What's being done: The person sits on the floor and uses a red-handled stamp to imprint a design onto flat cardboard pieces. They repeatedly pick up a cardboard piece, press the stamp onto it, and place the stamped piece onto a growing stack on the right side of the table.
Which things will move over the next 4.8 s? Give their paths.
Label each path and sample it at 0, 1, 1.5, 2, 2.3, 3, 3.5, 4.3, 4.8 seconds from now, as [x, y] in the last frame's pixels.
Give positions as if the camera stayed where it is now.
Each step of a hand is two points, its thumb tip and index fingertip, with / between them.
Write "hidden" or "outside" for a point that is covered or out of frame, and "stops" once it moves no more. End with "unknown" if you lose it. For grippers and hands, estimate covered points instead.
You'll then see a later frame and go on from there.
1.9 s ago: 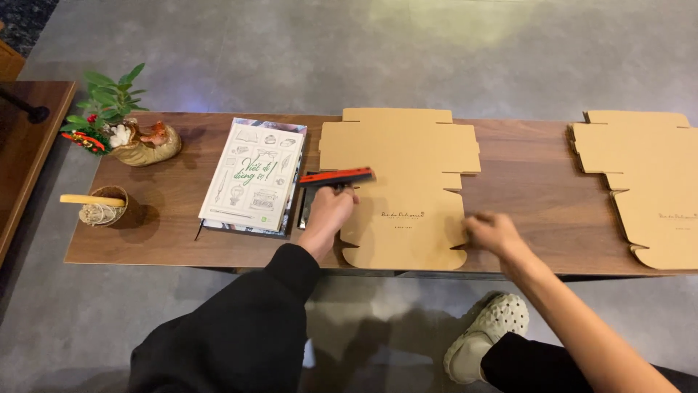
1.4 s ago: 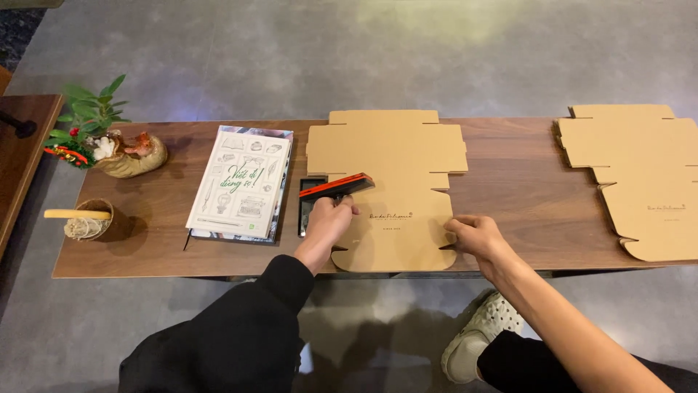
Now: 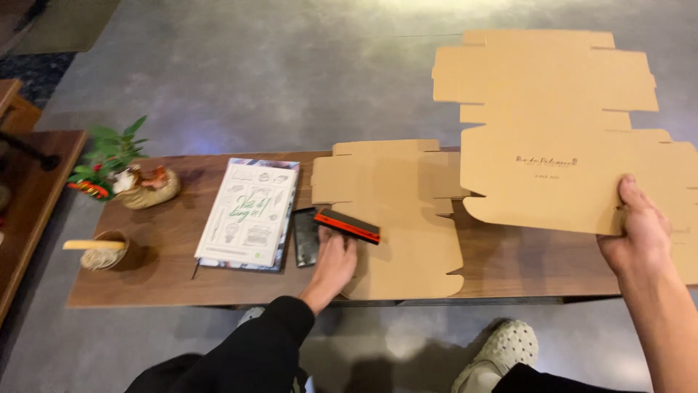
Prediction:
red and black stamp with clear knob: [347, 227] hidden hidden [354, 229] [487, 227] [600, 233] [582, 168] [406, 214] [491, 201]
flat brown cardboard box blank: [545, 129] [645, 204] [642, 202] [619, 196] [618, 193] [613, 196] [633, 195] stops
right hand: [624, 178]/[630, 177] outside outside outside outside outside outside [401, 250]/[414, 232] [504, 217]/[515, 227]

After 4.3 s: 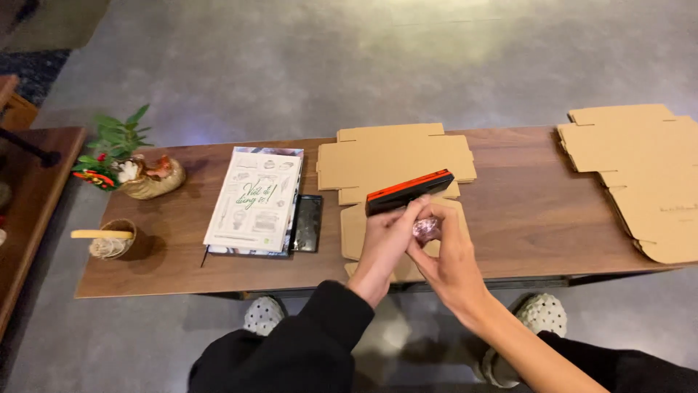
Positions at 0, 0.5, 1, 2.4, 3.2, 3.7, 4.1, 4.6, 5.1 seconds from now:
red and black stamp with clear knob: [411, 194] [497, 180] [510, 187] [411, 227] [407, 230] [401, 231] stops
left hand: [432, 197]/[432, 215] [394, 265]/[361, 237] [383, 295]/[377, 226] [379, 289]/[356, 208] [372, 288]/[358, 209] [373, 286]/[357, 203] [361, 293]/[346, 196] [345, 293]/[347, 204] [346, 294]/[347, 206]
right hand: [406, 230]/[420, 212] [510, 195]/[521, 204] [512, 176]/[510, 183] [407, 231]/[415, 235] [402, 234]/[409, 239] stops

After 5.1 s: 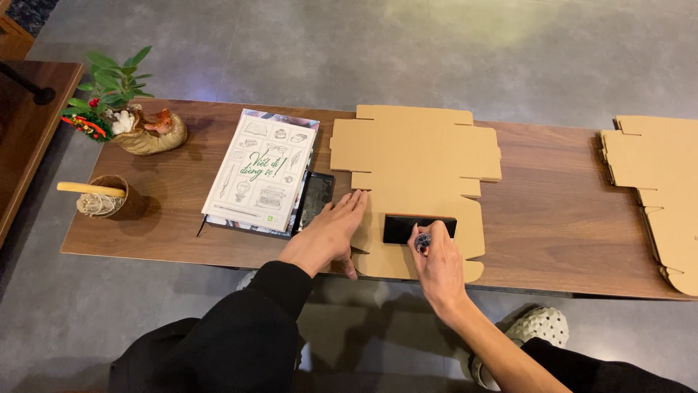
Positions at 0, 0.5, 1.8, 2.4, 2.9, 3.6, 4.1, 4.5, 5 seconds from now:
red and black stamp with clear knob: [420, 230] [422, 230] [419, 230] [419, 229] [416, 225] [418, 223] [433, 180] [366, 163] [356, 178]
left hand: [354, 288]/[364, 194] [356, 288]/[365, 195] [361, 287]/[368, 195] [396, 269]/[412, 210] [409, 252]/[409, 210] [415, 280]/[410, 209] [433, 168]/[439, 219] [391, 165]/[396, 181] [375, 194]/[372, 206]
right hand: [415, 233]/[422, 237] [416, 233]/[423, 239] [416, 230]/[422, 238] [411, 229]/[422, 234] [408, 224]/[423, 223] [408, 224]/[424, 221] [426, 200]/[441, 189] [461, 215]/[467, 178] [467, 255]/[471, 251]

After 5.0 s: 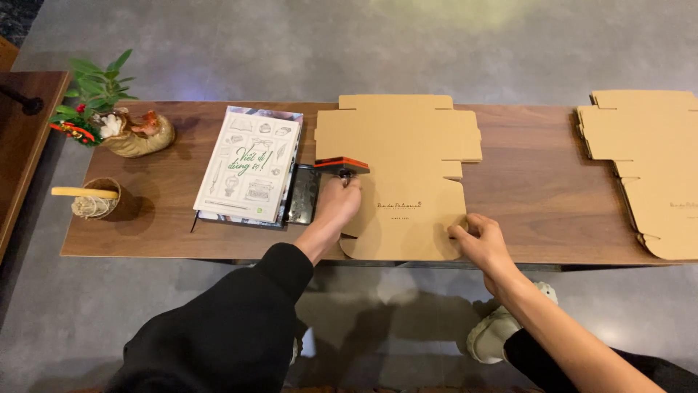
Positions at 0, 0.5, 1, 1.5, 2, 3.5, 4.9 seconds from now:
red and black stamp with clear knob: [341, 167] [330, 142] [468, 138] [519, 189] [509, 189] [508, 185] [501, 181]
flat brown cardboard box blank: [400, 174] [418, 150] [572, 88] outside [659, 175] [666, 164] [667, 162]
left hand: [361, 181]/[359, 193] [373, 173]/[359, 166] [511, 160]/[499, 163] [546, 211]/[541, 208] [537, 210]/[530, 209] [536, 205]/[530, 203] [525, 202]/[522, 200]
right hand: [453, 234]/[458, 231] [503, 188]/[512, 179] [664, 173]/[650, 167] outside outside [627, 238]/[671, 238] [639, 234]/[686, 232]

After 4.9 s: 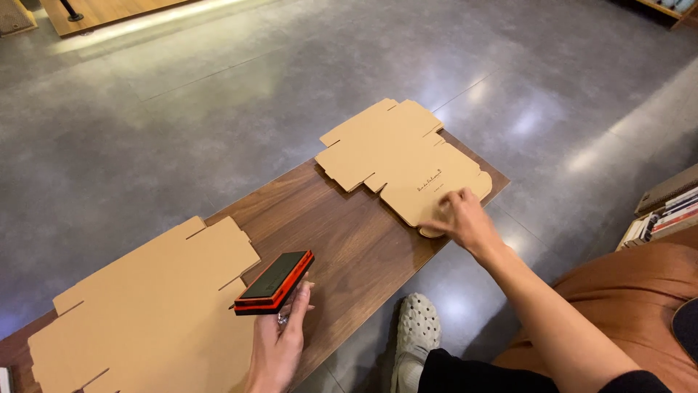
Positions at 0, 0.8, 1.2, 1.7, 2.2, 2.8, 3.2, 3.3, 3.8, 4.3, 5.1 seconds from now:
red and black stamp with clear knob: [275, 284] [266, 283] [229, 286] [147, 376] [280, 292] [210, 346] [212, 371] [213, 373] [213, 377] [213, 381] [213, 383]
left hand: [305, 291]/[310, 281] [297, 287]/[305, 275] [250, 287]/[265, 275] [156, 368]/[200, 355] outside outside outside outside outside outside outside
right hand: [422, 228]/[447, 205] [414, 229]/[441, 197] [278, 286]/[276, 265] outside/[169, 375] [283, 285]/[272, 302] [218, 339]/[232, 342] [210, 371]/[217, 373] [211, 373]/[218, 376] [210, 378]/[218, 378] [211, 382]/[219, 381] [212, 384]/[220, 384]

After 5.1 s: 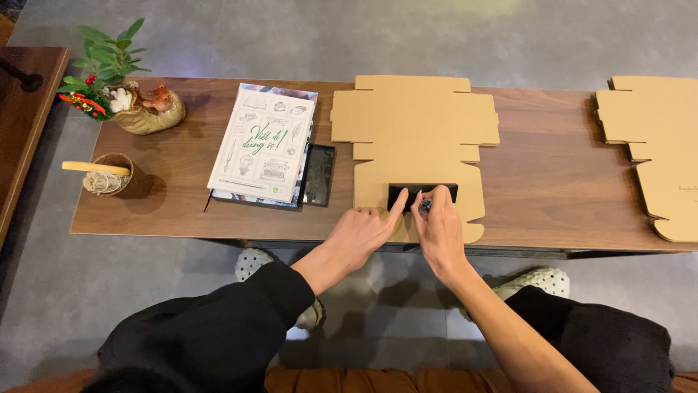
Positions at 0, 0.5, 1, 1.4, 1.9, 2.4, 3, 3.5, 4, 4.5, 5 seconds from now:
left hand: [359, 235]/[404, 192] [357, 236]/[404, 191] [358, 238]/[401, 189] [365, 237]/[387, 179] [372, 236]/[355, 167] [367, 227]/[354, 171] [380, 226]/[385, 170] [383, 230]/[394, 176] [388, 232]/[401, 182] [427, 173]/[419, 179] [435, 175]/[417, 195]

